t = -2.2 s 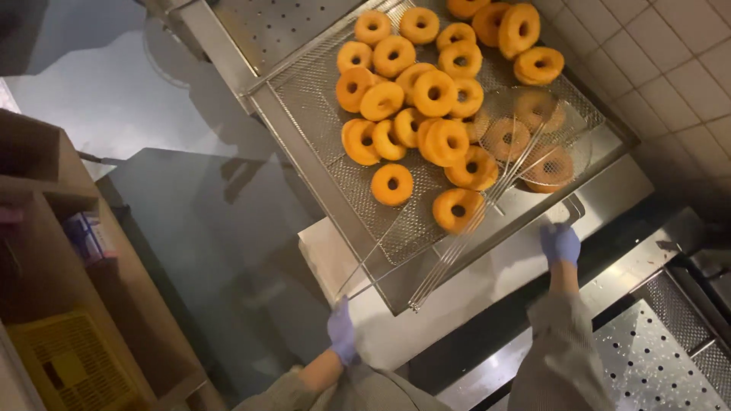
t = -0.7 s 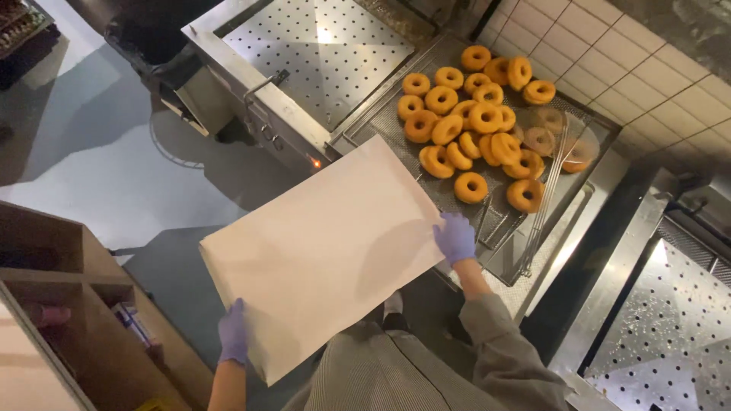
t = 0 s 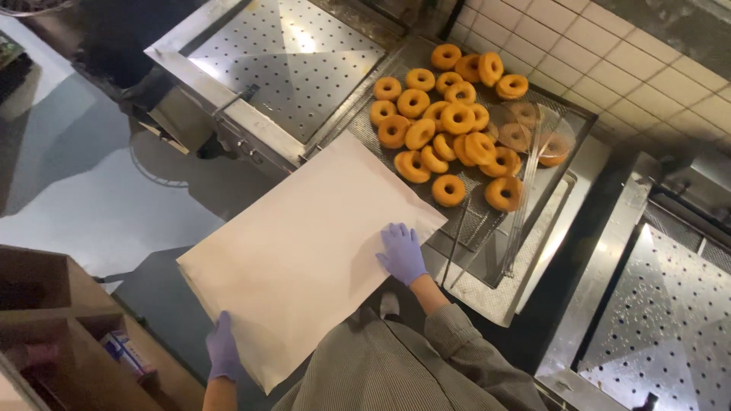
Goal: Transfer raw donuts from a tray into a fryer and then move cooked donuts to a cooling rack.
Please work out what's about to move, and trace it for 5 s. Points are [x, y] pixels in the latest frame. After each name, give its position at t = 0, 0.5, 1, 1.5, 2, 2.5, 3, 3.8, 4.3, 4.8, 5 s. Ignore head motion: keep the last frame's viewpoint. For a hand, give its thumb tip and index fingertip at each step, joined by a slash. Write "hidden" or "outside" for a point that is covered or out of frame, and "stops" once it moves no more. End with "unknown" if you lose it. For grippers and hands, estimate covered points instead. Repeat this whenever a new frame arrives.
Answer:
paper-lined tray: [311, 256] [312, 255] [304, 258] [302, 259] [302, 269] [299, 274] [298, 273] [300, 275] [297, 278] [297, 273] [296, 272]
metal tongs: [456, 242] [456, 242] [468, 237] [469, 220] [405, 234] [437, 209] [445, 216] [401, 220] [440, 194] [384, 239] [411, 242]
golden ring donut: [449, 191] [449, 191] [449, 191] [462, 175] [375, 197] [331, 160] stops
golden ring donut: [434, 159] [434, 159] [434, 159] [434, 159] [434, 159] [434, 159] [424, 170] [354, 179] stops
golden ring donut: [444, 146] [444, 146] [444, 146] [444, 146] [444, 146] [444, 146] [444, 146] [444, 146] [436, 156] [376, 202] [377, 199]
left hand: [224, 312]/[231, 315] [227, 310]/[238, 318] [216, 310]/[226, 315] [218, 313]/[225, 324] [205, 325]/[216, 325] [207, 324]/[213, 330] [204, 324]/[212, 327] [204, 324]/[212, 329] [195, 322]/[205, 330] stops
right hand: [381, 255]/[388, 231] [451, 257]/[497, 248] [482, 260]/[473, 267] [477, 241]/[469, 250] [431, 250]/[421, 258] [443, 226]/[430, 233] [460, 233]/[449, 240] [414, 241]/[408, 245] [448, 208]/[439, 216] [399, 265]/[389, 271] [428, 264]/[425, 274]

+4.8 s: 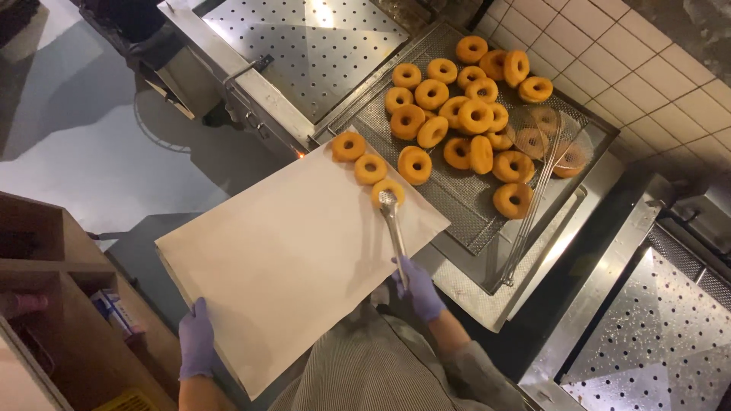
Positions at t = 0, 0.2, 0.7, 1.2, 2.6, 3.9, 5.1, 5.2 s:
metal tongs: [395, 235] [422, 241] [435, 159] [442, 163] [424, 264] [456, 190] [372, 188] [405, 172]
golden ring donut: [459, 153] [459, 153] [459, 153] [459, 153] [459, 153] [461, 149] [318, 164] [318, 164]
right hand: [405, 262]/[394, 266] [435, 264]/[430, 273] [432, 179]/[440, 186] [441, 183]/[441, 197] [457, 285]/[460, 284] [464, 203]/[457, 214] [386, 205]/[381, 217] [409, 193]/[401, 205]

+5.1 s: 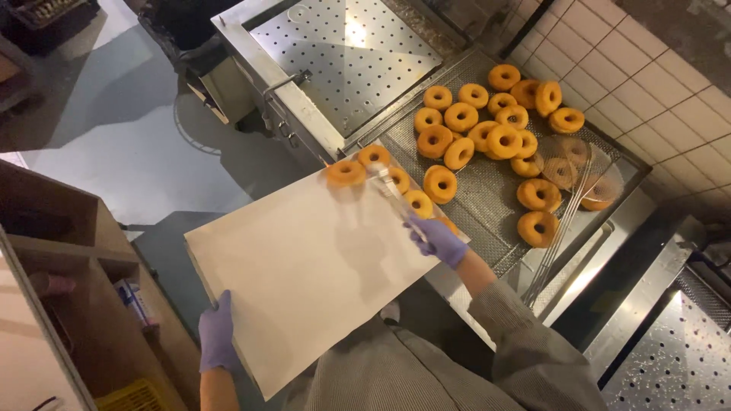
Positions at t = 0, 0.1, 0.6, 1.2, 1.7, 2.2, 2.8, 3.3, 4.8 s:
metal tongs: [396, 201] [430, 188] [478, 194] [474, 191] [427, 244] [391, 246] [489, 178] [444, 252] [488, 192]
golden ring donut: [458, 153] [458, 153] [458, 153] [456, 149] [397, 200] [365, 195] stops
golden ring donut: [504, 140] [504, 140] [504, 140] [504, 140] [504, 140] [504, 140] [479, 143] [401, 225] [386, 218]
golden ring donut: hidden hidden hidden hidden [450, 137] [450, 137] [450, 137] [450, 137] [458, 153]
right hand: [410, 219]/[402, 230] [433, 209]/[423, 220] [490, 210]/[478, 222] [485, 205]/[473, 213] [452, 270]/[440, 272] [405, 271]/[403, 280] [492, 199]/[495, 213] [476, 265]/[467, 274] [502, 209]/[495, 218]

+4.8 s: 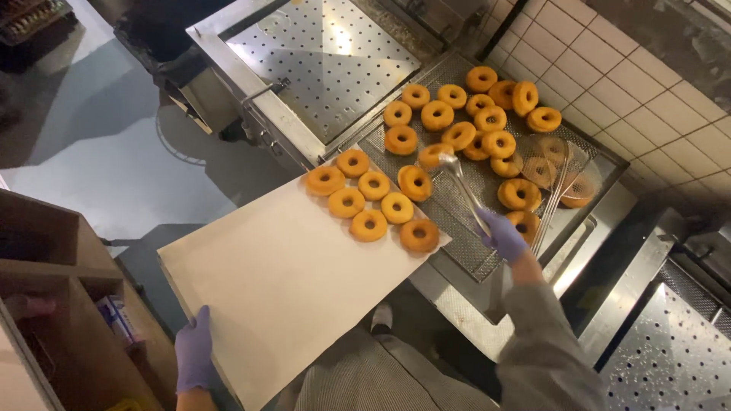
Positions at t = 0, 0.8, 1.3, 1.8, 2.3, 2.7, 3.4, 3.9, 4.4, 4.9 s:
metal tongs: [466, 194] [472, 232] [455, 247] [436, 276] [505, 189] [507, 171] [319, 233] [366, 194] [389, 138] [410, 165]
golden ring donut: [434, 156] [436, 183] [423, 209] [392, 249] [389, 257] stops
golden ring donut: [498, 144] [498, 144] [498, 144] [498, 144] [498, 144] [498, 135] [282, 204] stops
left hand: [206, 310]/[207, 320] [203, 312]/[205, 323] [203, 311]/[205, 323] [199, 313]/[205, 322] [205, 316]/[207, 326] [202, 319]/[205, 326] [196, 314]/[204, 321] [192, 315]/[197, 322] [192, 325]/[193, 332] [201, 320]/[204, 325]
right hand: [480, 210]/[473, 219] [485, 244]/[478, 260] [484, 267]/[481, 283] [471, 300]/[469, 306] [514, 206]/[501, 219] [510, 177]/[500, 185] [335, 249]/[333, 264] [377, 213]/[373, 221] [390, 142]/[380, 156] [416, 174]/[408, 183]

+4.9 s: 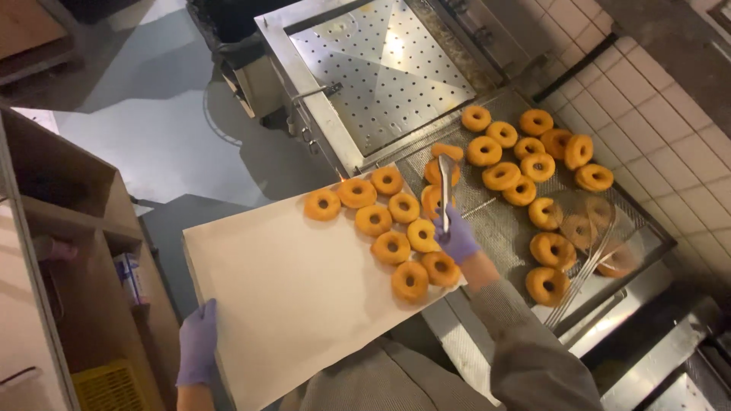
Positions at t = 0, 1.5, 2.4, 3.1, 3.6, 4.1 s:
metal tongs: [444, 194] [361, 283] [376, 252] [487, 211] [493, 217] [385, 310]
golden ring donut: [447, 152] [349, 226] [332, 232] stops
golden ring donut: [500, 176] [500, 176] [500, 176] [500, 176] [494, 182] [352, 266]
right hand: [449, 205]/[439, 212] [373, 316]/[369, 314] [394, 285]/[406, 281] [483, 241]/[484, 254] [495, 238]/[489, 247] [413, 328]/[405, 348]

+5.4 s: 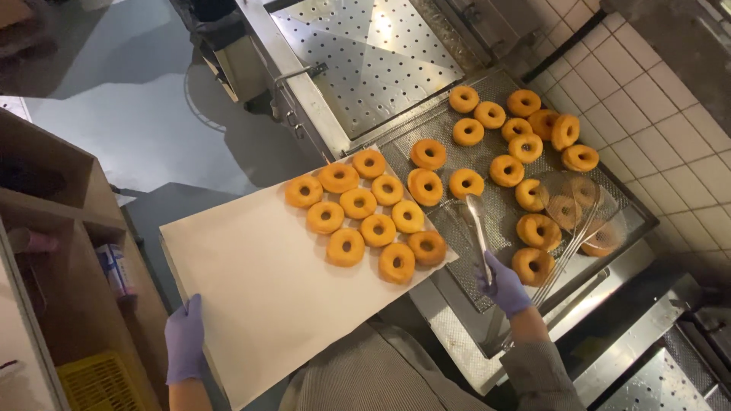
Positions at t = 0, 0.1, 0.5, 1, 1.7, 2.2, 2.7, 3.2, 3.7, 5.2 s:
paper-lined tray: [302, 272] [301, 273] [301, 272] [289, 268] [295, 277] [303, 272] [306, 271] [290, 283] [298, 273] [294, 282]
metal tongs: [477, 237] [472, 232] [487, 237] [412, 320] [504, 215] [436, 217] [320, 244] [464, 164] [377, 233] [470, 164]
golden ring donut: [466, 183] [466, 183] [473, 190] [350, 287] stops
golden ring donut: [506, 170] [506, 170] [506, 170] [506, 170] [500, 170] [407, 178] [259, 215] [251, 216] stops
golden ring donut: [467, 131] [467, 131] [467, 131] [467, 131] [467, 131] [467, 131] [467, 131] [460, 135] [348, 191] [279, 249]
golden ring donut: [490, 114] [490, 114] [490, 114] [490, 114] [490, 114] [490, 114] [490, 114] [490, 114] [490, 114] [457, 119]
left hand: [197, 298]/[199, 305] [197, 297]/[200, 304] [194, 300]/[197, 304] [183, 297]/[194, 306] [192, 305]/[193, 319] [194, 306]/[196, 309] [199, 302]/[201, 305] [185, 306]/[183, 312] [187, 304]/[188, 310] [183, 311]/[183, 325]
right hand: [488, 249]/[476, 257] [482, 246]/[470, 257] [496, 263]/[489, 276] [441, 348]/[439, 362] [511, 229]/[499, 241] [450, 249]/[442, 253] [345, 250]/[342, 268] [470, 173]/[460, 186] [410, 266]/[399, 276] [479, 182]/[469, 193]

